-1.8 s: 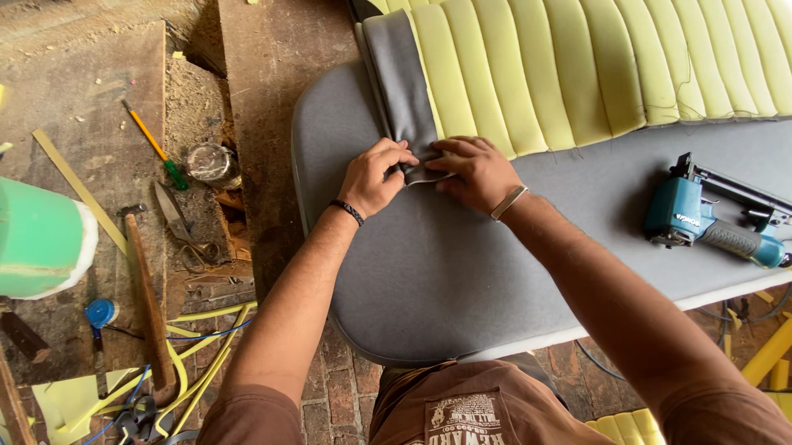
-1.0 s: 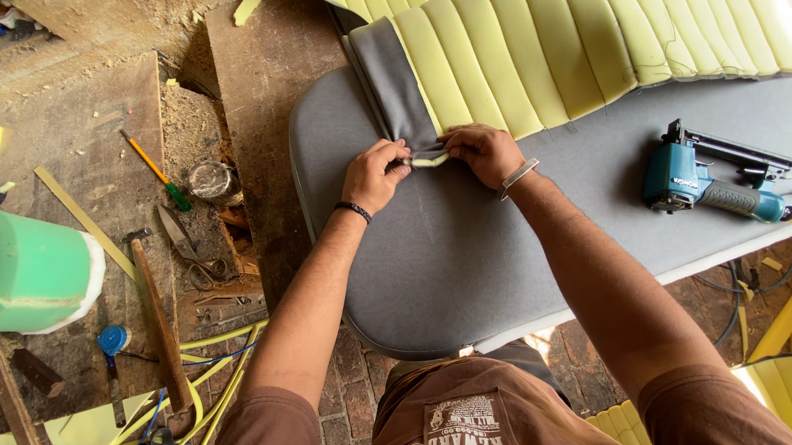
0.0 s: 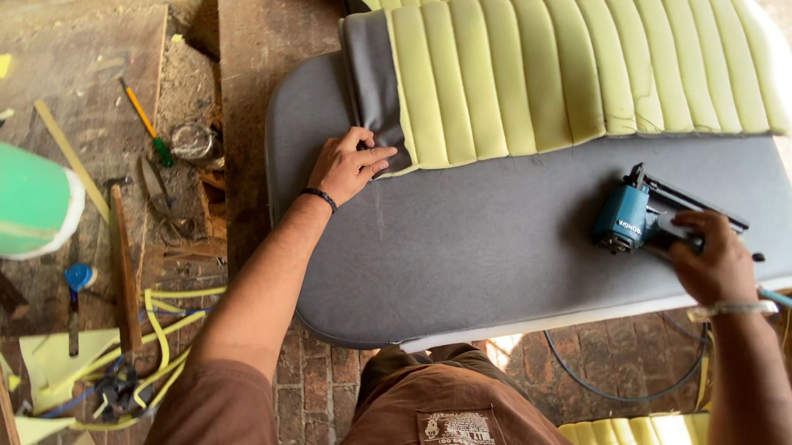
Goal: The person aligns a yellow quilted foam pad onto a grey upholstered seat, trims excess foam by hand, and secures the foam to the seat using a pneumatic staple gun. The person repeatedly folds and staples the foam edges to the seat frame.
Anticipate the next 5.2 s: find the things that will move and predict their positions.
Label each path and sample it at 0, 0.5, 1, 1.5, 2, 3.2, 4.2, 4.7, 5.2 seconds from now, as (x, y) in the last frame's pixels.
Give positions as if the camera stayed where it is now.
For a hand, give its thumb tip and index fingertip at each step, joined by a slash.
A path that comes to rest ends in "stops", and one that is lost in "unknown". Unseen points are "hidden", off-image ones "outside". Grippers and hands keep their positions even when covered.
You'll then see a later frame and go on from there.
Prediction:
yellow quilted foam pad with grey trim: (567, 72) (570, 81) (539, 89) (540, 91) (535, 105) (510, 116) (531, 94) (553, 62) (558, 55)
blue pneumatic staple gun: (656, 222) (559, 239) (434, 202) (431, 207) (447, 215) (430, 218) (547, 271) (531, 281) (531, 281)
left hand: (386, 164)/(392, 153) (395, 168)/(403, 158) (412, 177)/(423, 166) (395, 187)/(399, 185) (403, 178)/(398, 188) (398, 171)/(392, 182) (433, 214)/(443, 172) (539, 174)/(534, 112) (597, 171)/(612, 105)
right hand: (676, 246)/(686, 220) (539, 256)/(558, 254) (442, 213)/(446, 219) (439, 223)/(442, 231) (448, 232)/(451, 231) (429, 236)/(433, 246) (527, 289)/(553, 238) (698, 195)/(692, 186) (789, 94)/(785, 100)

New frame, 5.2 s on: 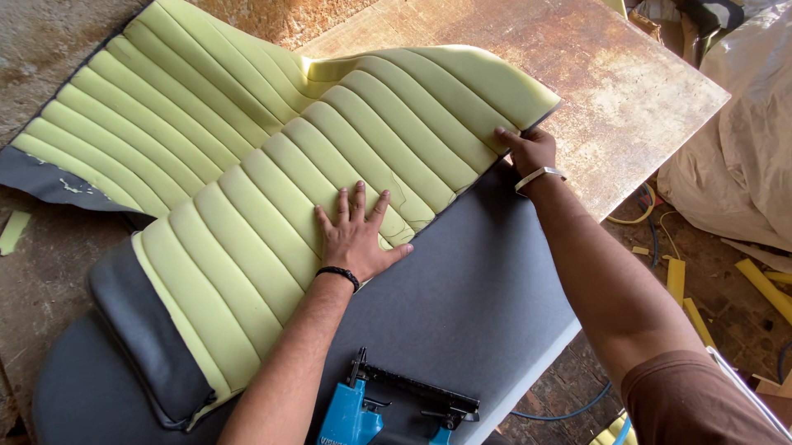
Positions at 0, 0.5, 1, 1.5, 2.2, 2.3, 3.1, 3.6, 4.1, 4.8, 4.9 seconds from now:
yellow quilted foam pad with grey trim: (316, 176) (316, 173) (322, 163) (321, 163) (319, 164) (318, 164) (318, 169) (312, 172) (308, 173) (305, 163) (304, 162)
blue pneumatic staple gun: (386, 414) (386, 414) (386, 414) (386, 414) (404, 415) (393, 418) (556, 158) (522, 147) (505, 164) (501, 156) (500, 155)
left hand: (405, 250)/(383, 192) (378, 227)/(358, 188) (392, 226)/(362, 183) (397, 211)/(394, 166) (440, 178)/(424, 153) (442, 179)/(425, 154) (452, 186)/(437, 148) (450, 188)/(435, 150) (451, 190)/(435, 150) (348, 215)/(355, 196) (350, 227)/(357, 210)
right hand: (497, 125)/(500, 127) (486, 102)/(491, 106) (474, 135)/(479, 141) (469, 140)/(479, 150) outside/(398, 397) outside/(386, 398) (544, 184)/(538, 162) (519, 162)/(516, 161) (501, 177)/(499, 177) (497, 170)/(491, 171) (496, 171)/(492, 171)

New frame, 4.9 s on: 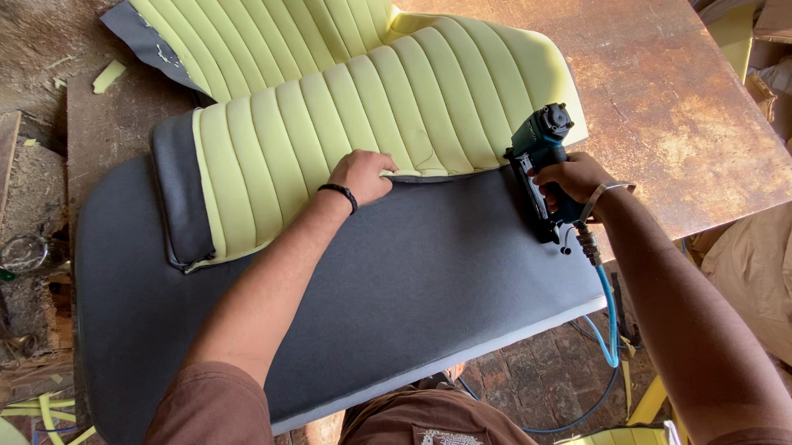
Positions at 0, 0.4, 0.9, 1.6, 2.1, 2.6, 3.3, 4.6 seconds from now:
yellow quilted foam pad with grey trim: (364, 108) (361, 118) (361, 119) (360, 123) (357, 116) (357, 116) (361, 108) (277, 135)
blue pneumatic staple gun: (546, 167) (536, 172) (514, 174) (480, 193) (469, 210) (457, 201) (475, 220) (236, 313)
left hand: (382, 182)/(394, 169) (386, 204)/(403, 177) (378, 199)/(400, 178) (385, 201)/(403, 178) (322, 231)/(296, 199) (280, 271)/(256, 241) (326, 179)/(316, 188) (201, 436)/(191, 414)
right hand: (537, 180)/(533, 180) (530, 182)/(524, 180) (504, 189)/(501, 189) (470, 227)/(486, 188) (447, 243)/(458, 201) (430, 241)/(447, 194) (446, 240)/(474, 206) (272, 281)/(276, 302)

